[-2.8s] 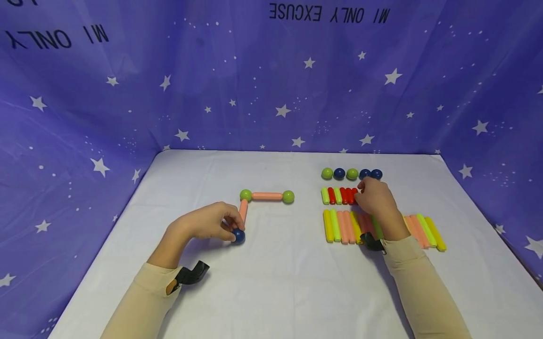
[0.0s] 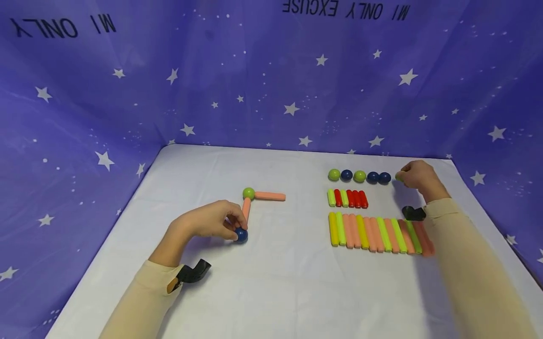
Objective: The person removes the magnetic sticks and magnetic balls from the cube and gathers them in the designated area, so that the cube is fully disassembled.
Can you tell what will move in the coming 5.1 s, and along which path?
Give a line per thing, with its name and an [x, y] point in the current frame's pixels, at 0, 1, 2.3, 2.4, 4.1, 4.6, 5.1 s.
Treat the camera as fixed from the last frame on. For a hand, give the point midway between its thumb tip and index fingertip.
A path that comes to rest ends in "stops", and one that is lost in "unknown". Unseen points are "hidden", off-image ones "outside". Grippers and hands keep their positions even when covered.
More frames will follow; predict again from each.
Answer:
long pink magnetic stick: [270, 196] [270, 196] [270, 208] [273, 214] hidden hidden hidden
green magnetic ball: [249, 193] [249, 193] [249, 193] [249, 193] [262, 196] [269, 199] [284, 212]
long pink magnetic stick: [245, 212] [245, 212] [245, 212] [245, 212] [253, 214] [258, 216] [264, 222]
right hand: [400, 175] [393, 168] [266, 208] [269, 214] unknown

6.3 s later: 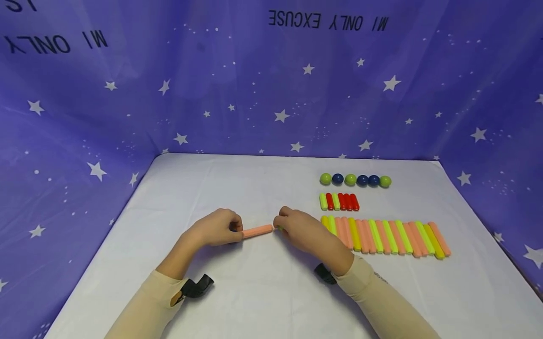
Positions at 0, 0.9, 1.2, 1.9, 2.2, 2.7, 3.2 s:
green magnetic ball: [279, 225] [355, 193] [393, 178] stops
long pink magnetic stick: [258, 231] [253, 224] [252, 224] [253, 223] [253, 224] [265, 237] [260, 251]
dark blue magnetic ball: hidden hidden [232, 238] [235, 234] [237, 232] [239, 228] [252, 227]
left hand: [237, 238] [236, 234] [236, 233] [235, 233] [236, 233] [247, 235] [250, 230]
right hand: [278, 231] [352, 194] [389, 178] [393, 180] [394, 174] [304, 216] [265, 250]

